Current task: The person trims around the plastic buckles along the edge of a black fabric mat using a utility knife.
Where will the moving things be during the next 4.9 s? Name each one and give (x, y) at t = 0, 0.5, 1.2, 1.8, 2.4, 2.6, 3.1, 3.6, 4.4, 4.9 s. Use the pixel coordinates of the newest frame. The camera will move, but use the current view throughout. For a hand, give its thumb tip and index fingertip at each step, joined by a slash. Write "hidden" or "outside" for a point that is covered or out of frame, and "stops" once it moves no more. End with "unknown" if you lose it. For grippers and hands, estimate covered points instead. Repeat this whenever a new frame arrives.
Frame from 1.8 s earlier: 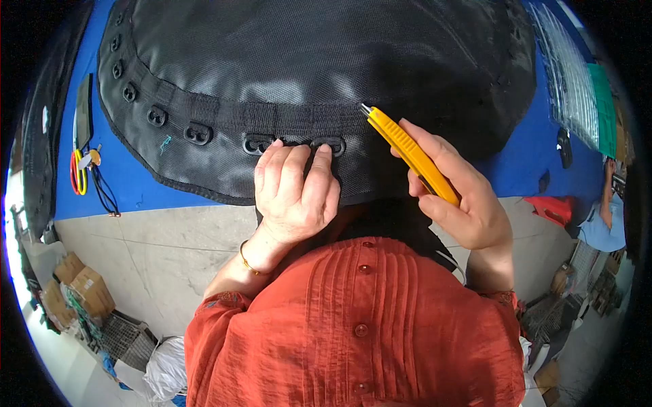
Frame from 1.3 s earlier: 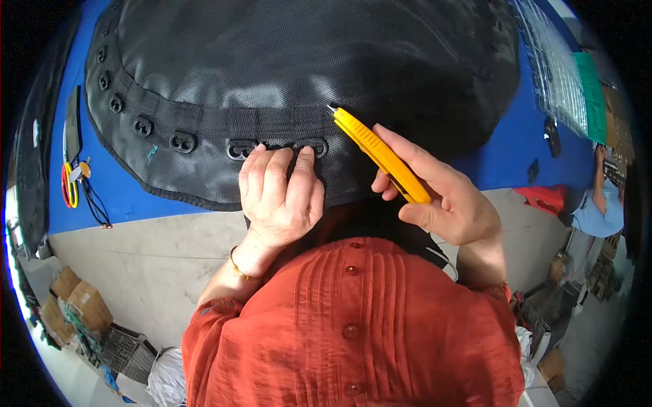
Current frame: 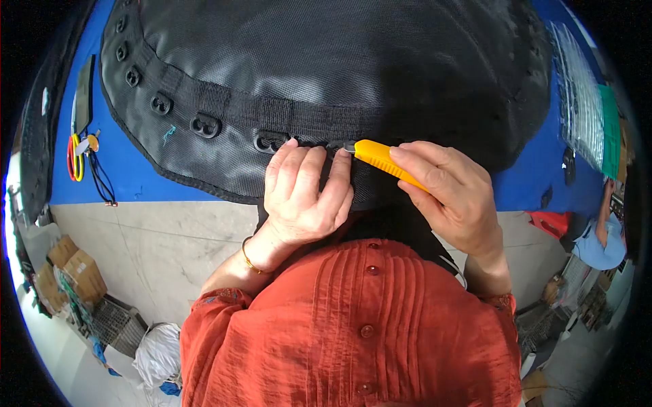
yellow utility knife: (393, 165) (389, 162) (388, 158) (383, 158) (381, 158) (382, 159) (390, 161) (389, 162) (385, 159) (378, 158)
right hand: (408, 181)/(395, 154) (408, 176)/(390, 144) (405, 173)/(387, 137) (404, 171)/(382, 137) (404, 171)/(382, 136) (403, 172)/(382, 138) (406, 177)/(391, 140) (405, 176)/(389, 140) (403, 172)/(382, 136) (402, 168)/(379, 136)

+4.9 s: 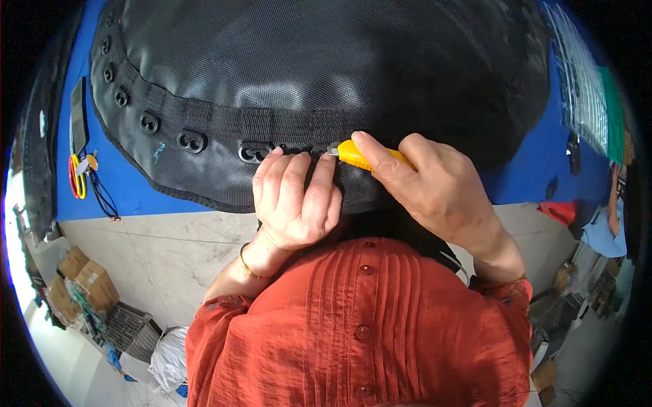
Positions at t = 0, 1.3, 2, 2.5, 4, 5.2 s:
yellow utility knife: (363, 160) (370, 162) (382, 160) (385, 164) (373, 163) (362, 163)
right hand: (390, 168)/(361, 138) (377, 175)/(365, 137) (380, 171)/(369, 136) (391, 180)/(375, 136) (409, 174)/(374, 144) (403, 181)/(366, 147)

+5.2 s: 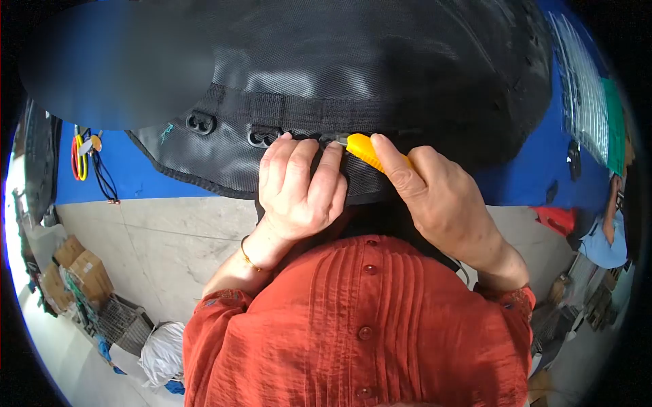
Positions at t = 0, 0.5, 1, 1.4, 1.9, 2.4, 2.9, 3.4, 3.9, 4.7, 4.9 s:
yellow utility knife: (371, 154) (372, 156) (373, 157) (376, 158) (384, 158) (381, 158) (371, 155) (370, 157) (370, 155) (369, 153) (375, 152)
right hand: (409, 174)/(376, 137) (403, 179)/(380, 138) (401, 180)/(381, 140) (404, 181)/(382, 141) (405, 183)/(390, 138) (409, 182)/(386, 143) (412, 171)/(376, 138) stops

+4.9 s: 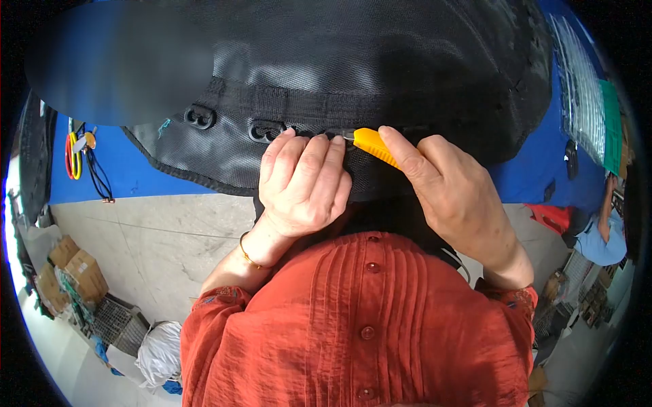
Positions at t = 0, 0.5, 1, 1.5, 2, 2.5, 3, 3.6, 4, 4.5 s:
yellow utility knife: (380, 149) (382, 153) (393, 155) (383, 153) (375, 147) (375, 149) (375, 151) (378, 154) (378, 155) (388, 158)
right hand: (419, 168)/(385, 131) (417, 175)/(389, 139) (407, 176)/(395, 131) (412, 173)/(388, 135) (417, 163)/(382, 129) (416, 167)/(384, 131) (411, 173)/(384, 132) (412, 178)/(384, 138) (410, 179)/(385, 141) (411, 183)/(395, 143)

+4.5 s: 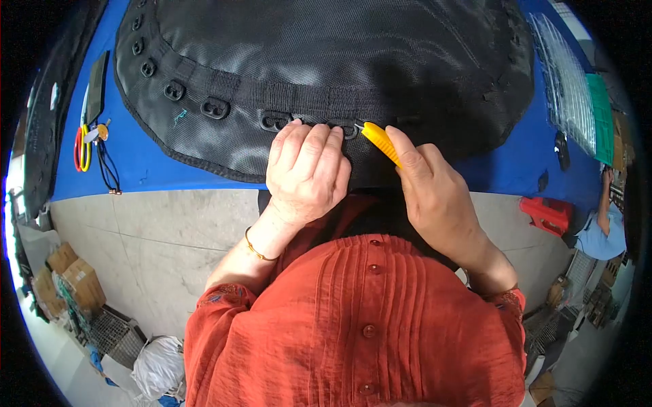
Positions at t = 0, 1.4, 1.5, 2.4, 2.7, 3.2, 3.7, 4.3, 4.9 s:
yellow utility knife: (385, 146) (469, 63) (468, 62) (467, 64) (466, 64) (465, 62) (467, 65) stops
left hand: (338, 152)/(338, 127) (325, 149)/(332, 129) (326, 149)/(331, 129) unknown
right hand: (407, 170)/(391, 129) (461, 84)/(482, 57) (461, 85)/(482, 58) (460, 84)/(479, 56) (459, 85)/(480, 56) (460, 83)/(478, 55) (461, 84)/(478, 57) (463, 81)/(477, 53) (464, 88)/(484, 61)

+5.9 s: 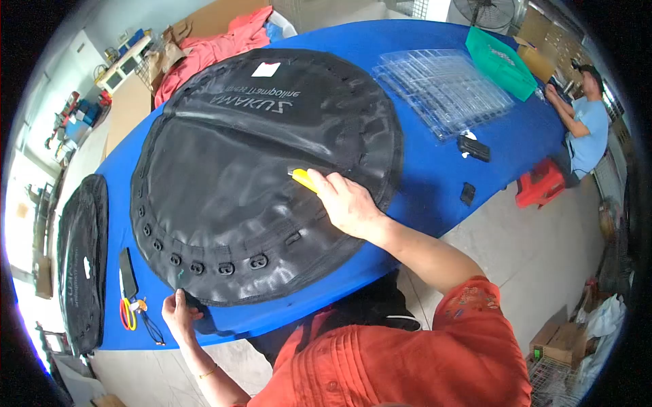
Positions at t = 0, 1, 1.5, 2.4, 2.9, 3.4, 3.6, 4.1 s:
left hand: (177, 288)/(181, 294) (169, 297)/(172, 294) (173, 294)/(178, 302) (167, 297)/(169, 303) (161, 300)/(167, 301) (166, 309)/(170, 307) (163, 305)/(165, 309) (163, 292)/(163, 286)

